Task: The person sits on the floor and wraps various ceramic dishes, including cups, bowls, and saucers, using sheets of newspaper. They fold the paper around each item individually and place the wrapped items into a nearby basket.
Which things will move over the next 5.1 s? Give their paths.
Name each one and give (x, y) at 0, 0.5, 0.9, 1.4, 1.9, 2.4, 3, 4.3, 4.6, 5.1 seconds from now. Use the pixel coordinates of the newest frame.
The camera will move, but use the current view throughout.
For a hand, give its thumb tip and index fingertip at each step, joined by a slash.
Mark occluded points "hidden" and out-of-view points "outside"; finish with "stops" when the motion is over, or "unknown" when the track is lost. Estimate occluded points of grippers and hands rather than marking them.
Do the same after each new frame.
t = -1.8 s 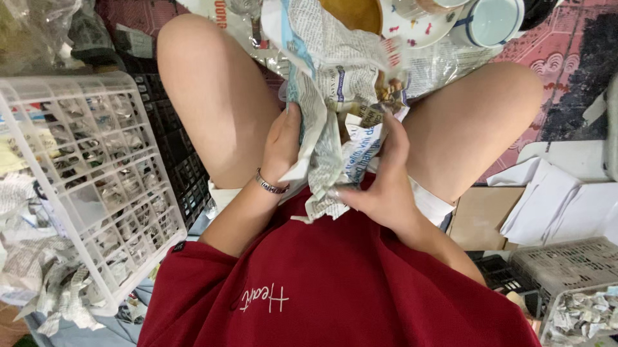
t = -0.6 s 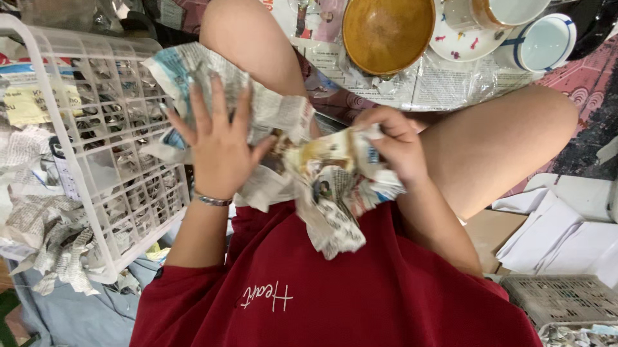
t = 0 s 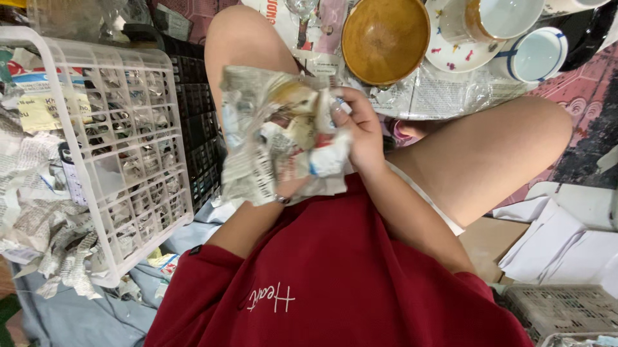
newspaper sheet with blue stripe: (246, 101) (236, 115) (221, 118) (218, 107) (233, 132) (244, 134) (247, 132) (281, 151) (282, 146) (296, 146)
newspaper sheet with colour photos: (288, 140) (292, 162) (284, 139) (273, 141) (280, 130) (272, 130) (274, 127) (301, 144) (300, 140) (309, 141)
left hand: (323, 142)/(312, 105) (203, 115)/(200, 93) (292, 193)/(296, 174) (249, 147)/(255, 112) (300, 148)/(274, 100) (300, 133)/(313, 104) (318, 148)/(306, 108) (301, 164)/(283, 118) stops
right hand: (333, 111)/(331, 93) (322, 129)/(324, 117) (324, 126)/(325, 118) (343, 143)/(325, 142) (329, 133)/(344, 98) (334, 129)/(327, 108) (328, 151)/(342, 115) (349, 145)/(345, 135) (349, 142)/(346, 132) (359, 144)/(354, 133)

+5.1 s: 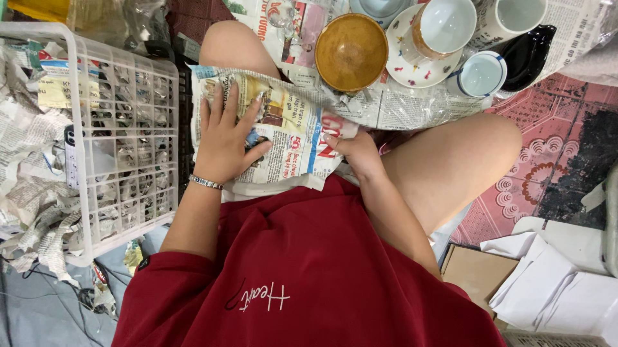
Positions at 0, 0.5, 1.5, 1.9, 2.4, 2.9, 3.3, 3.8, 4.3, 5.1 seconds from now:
newspaper sheet with blue stripe: (270, 133) (275, 127) (238, 126) (236, 118) (234, 99) (251, 114) (276, 127) (327, 127) (331, 128) (339, 127)
left hand: (271, 143)/(257, 100) (270, 151)/(246, 96) (254, 113)/(236, 80) (226, 100)/(218, 77) (244, 131)/(236, 98) (262, 135)/(239, 95) (246, 134)/(220, 79) (292, 147)/(301, 129) (286, 125)/(302, 129) (300, 127)/(310, 133)
right hand: (328, 139)/(326, 131) (343, 129)/(335, 127) (254, 123)/(259, 86) (233, 121)/(246, 78) (246, 123)/(248, 86) (274, 121)/(275, 113) (312, 138)/(307, 126) (364, 148)/(362, 129) (362, 147)/(359, 134) (350, 142)/(352, 127)

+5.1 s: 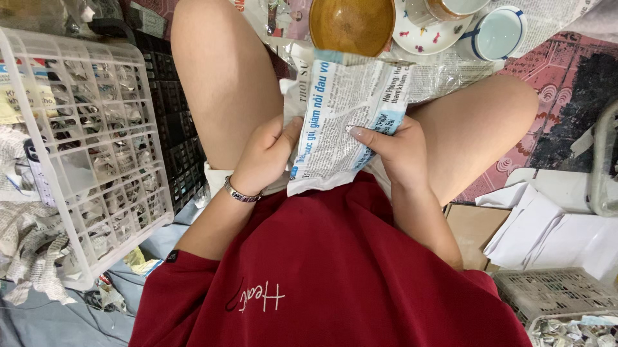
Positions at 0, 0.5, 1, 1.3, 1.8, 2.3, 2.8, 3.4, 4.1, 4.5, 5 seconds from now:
newspaper sheet with blue stripe: (343, 118) (334, 117) (333, 94) (338, 88) (326, 107) (333, 128) (331, 171) (329, 141) (352, 151) (344, 159) (344, 133)
left hand: (299, 122)/(310, 126) (303, 122)/(318, 128) (320, 120)/(328, 134) (309, 113)/(336, 120) (308, 128)/(318, 117) (300, 135)/(309, 119) (299, 145)/(305, 139) (304, 135)/(306, 94) (329, 159)/(337, 119) (330, 150)/(333, 137) (322, 131)/(326, 126)
right hand: (357, 134)/(357, 116) (343, 130)/(418, 79) (324, 129)/(337, 83) (297, 158)/(323, 93) (333, 152)/(383, 89) (365, 152)/(360, 135) (378, 152)/(373, 155) (391, 130)/(400, 78) (371, 148)/(364, 134) (369, 131)/(369, 122) (376, 124)/(377, 107)

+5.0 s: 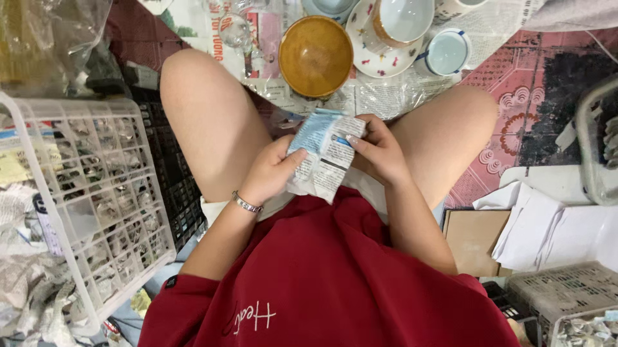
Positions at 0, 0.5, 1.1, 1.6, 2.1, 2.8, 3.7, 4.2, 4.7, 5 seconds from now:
newspaper sheet with blue stripe: (324, 152) (282, 113) (341, 191) (332, 141) (334, 142) (346, 125) (334, 147) (331, 141) (332, 143) (340, 128)
torn newspaper scrap: hidden (361, 140) (331, 145) (315, 127) hidden hidden hidden hidden hidden hidden
left hand: (303, 153)/(307, 148) (276, 127)/(284, 115) (323, 175)/(331, 164) (311, 152)/(301, 145) unknown
right hand: (351, 140)/(350, 125) (393, 126)/(394, 113) (343, 145)/(340, 132) (331, 152)/(325, 141) (341, 144)/(336, 148) (356, 130)/(351, 130) (351, 140)/(344, 127) (356, 137)/(342, 124) (339, 145)/(349, 97) (345, 130)/(344, 125)

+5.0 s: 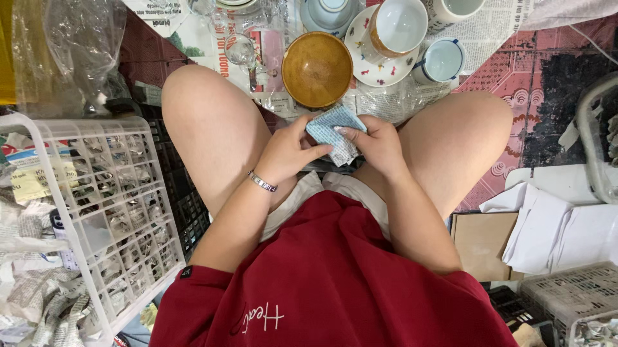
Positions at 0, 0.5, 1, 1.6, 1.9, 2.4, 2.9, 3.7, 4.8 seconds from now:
newspaper sheet with blue stripe: (336, 132) (324, 149) (298, 142) (293, 103) (277, 96) (296, 84) hidden hidden hidden
mustard-brown bowl: (317, 69) (317, 69) (317, 69) (320, 69) (332, 81) (332, 83) (314, 78) (323, 79) (324, 72)
left hand: (326, 145)/(319, 116) (317, 143)/(310, 134) (293, 146)/(292, 134) (281, 108)/(285, 100) (270, 99)/(277, 89) (303, 85)/(288, 80) (279, 99)/(270, 87) (335, 110)/(324, 75) (338, 155)/(334, 140)
right hand: (341, 133)/(340, 129) (331, 149)/(331, 140) (308, 151)/(309, 142) (331, 92)/(334, 79) (349, 107)/(343, 95) (349, 111)/(344, 95) (327, 99)/(345, 73) (363, 133)/(358, 122) (457, 26)/(450, 20)

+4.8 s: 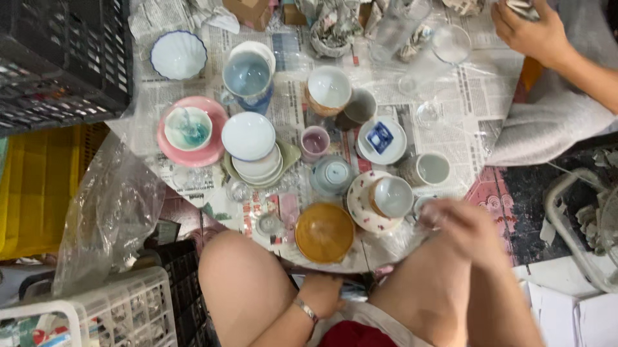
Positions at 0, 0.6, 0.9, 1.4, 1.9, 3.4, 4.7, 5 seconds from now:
crumpled newspaper-wrapped bundle: (465, 6) outside outside outside (412, 178) (326, 331) (333, 314) (327, 315)
left hand: (345, 304)/(338, 287) (337, 279)/(337, 253) (340, 282)/(340, 257) (338, 281)/(342, 259) (344, 315)/(356, 284) (314, 297)/(331, 280) (299, 278)/(318, 269) (311, 281)/(316, 264)
right hand: (429, 213)/(421, 206) outside outside outside (434, 192)/(429, 197) (343, 319)/(342, 306) (372, 297)/(377, 294) (347, 319)/(357, 299)

